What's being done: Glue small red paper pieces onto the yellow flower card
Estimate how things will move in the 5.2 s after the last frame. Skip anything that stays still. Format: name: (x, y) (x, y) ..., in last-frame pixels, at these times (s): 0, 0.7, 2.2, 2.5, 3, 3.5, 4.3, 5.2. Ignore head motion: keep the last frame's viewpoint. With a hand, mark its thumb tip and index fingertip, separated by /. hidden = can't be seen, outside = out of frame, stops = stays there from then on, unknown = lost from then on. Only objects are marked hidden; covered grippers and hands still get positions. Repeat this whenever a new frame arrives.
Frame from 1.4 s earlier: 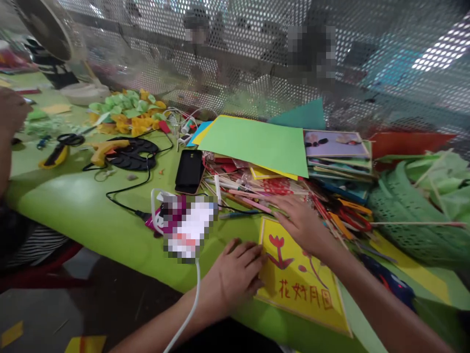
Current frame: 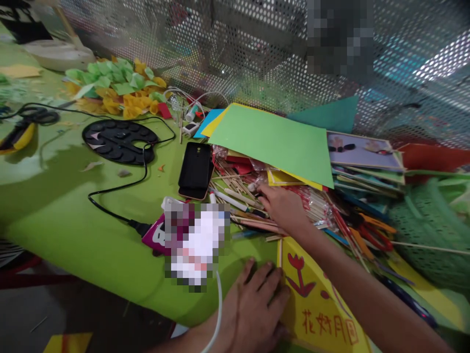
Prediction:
small dark decorative piece: (253, 187) (293, 240) (315, 290) (311, 289) (313, 265) (303, 261) stops
left hand: (293, 330)/(290, 289) (286, 294)/(291, 258) (292, 295)/(288, 300) (291, 295)/(288, 301) (291, 300)/(289, 295) (291, 303)/(291, 298) stops
right hand: (262, 198)/(259, 193) (294, 245)/(299, 241) (318, 294)/(323, 296) (313, 294)/(321, 299) (317, 266)/(321, 268) (305, 263)/(314, 270) (307, 267)/(304, 262) (307, 263)/(312, 266)

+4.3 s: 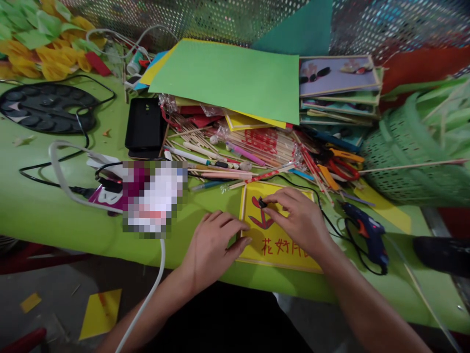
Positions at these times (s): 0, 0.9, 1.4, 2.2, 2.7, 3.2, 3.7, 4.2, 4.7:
small dark decorative piece: (262, 203) (264, 201) (272, 216) (263, 201) (263, 201) (262, 201) (261, 198) (262, 192) (261, 183)
blue hot glue gun: (369, 230) (369, 230) (369, 230) (369, 230) (369, 230) (369, 230) (367, 227) (418, 222) (397, 187)
left hand: (247, 237)/(248, 231) (247, 236)/(247, 233) (246, 234)/(246, 234) (246, 238)/(247, 236) (248, 236)/(248, 230) (263, 205)/(262, 202) (256, 199)/(260, 199) (264, 191)/(262, 187) (262, 186)/(260, 179)
right hand: (266, 206)/(263, 202) (266, 202)/(271, 204) (277, 217)/(280, 220) (262, 202)/(270, 206) (267, 201)/(272, 207) (389, 216)/(385, 217) (362, 233)/(375, 224) (413, 246)/(423, 226) (378, 208)/(358, 195)

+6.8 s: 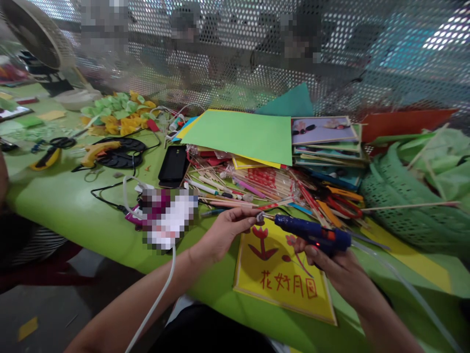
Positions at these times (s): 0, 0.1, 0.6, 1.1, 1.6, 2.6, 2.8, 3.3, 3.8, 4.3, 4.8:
small dark decorative piece: (260, 218) (260, 217) (260, 218) (259, 217) (260, 218) (261, 218) (261, 219) (258, 232) (259, 231) (261, 232) (264, 233)
blue hot glue gun: (319, 236) (317, 237) (317, 237) (318, 237) (316, 239) (317, 237) (325, 232) (353, 224) (360, 224) (365, 224) (370, 226)
left hand: (260, 220)/(259, 213) (260, 220)/(259, 213) (260, 221)/(259, 213) (260, 220)/(259, 213) (261, 220)/(260, 213) (261, 221)/(260, 214) (262, 222)/(259, 215) (259, 239)/(267, 232) (257, 236)/(259, 232) stops
right hand: (303, 246)/(293, 243) (301, 247)/(292, 243) (302, 247)/(293, 245) (303, 246)/(294, 244) (301, 249)/(293, 245) (303, 246)/(295, 246) (307, 241)/(301, 243) (334, 230)/(325, 237) (342, 233)/(327, 237) (348, 236)/(333, 238) (353, 240)/(348, 246)

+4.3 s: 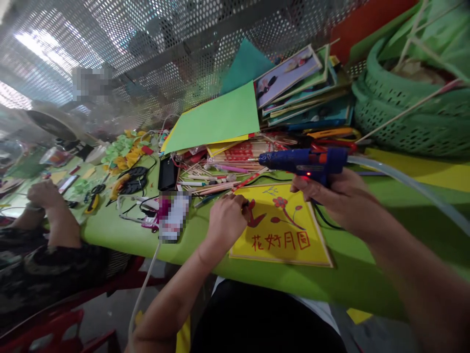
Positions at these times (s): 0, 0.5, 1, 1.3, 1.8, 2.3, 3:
blue hot glue gun: (310, 163) (310, 164) (311, 162) (313, 160) (314, 158) (317, 160) (326, 156)
left hand: (244, 208)/(245, 207) (243, 208)/(245, 208) (246, 206)/(245, 207) (246, 208)/(246, 209) (245, 211)/(244, 202) (248, 208)/(248, 207) (237, 226)/(240, 220)
right hand: (292, 181)/(293, 188) (293, 183)/(303, 191) (295, 182)/(295, 188) (296, 179)/(293, 181) (300, 178)/(295, 182) (297, 178)/(301, 187) (309, 171)/(306, 175)

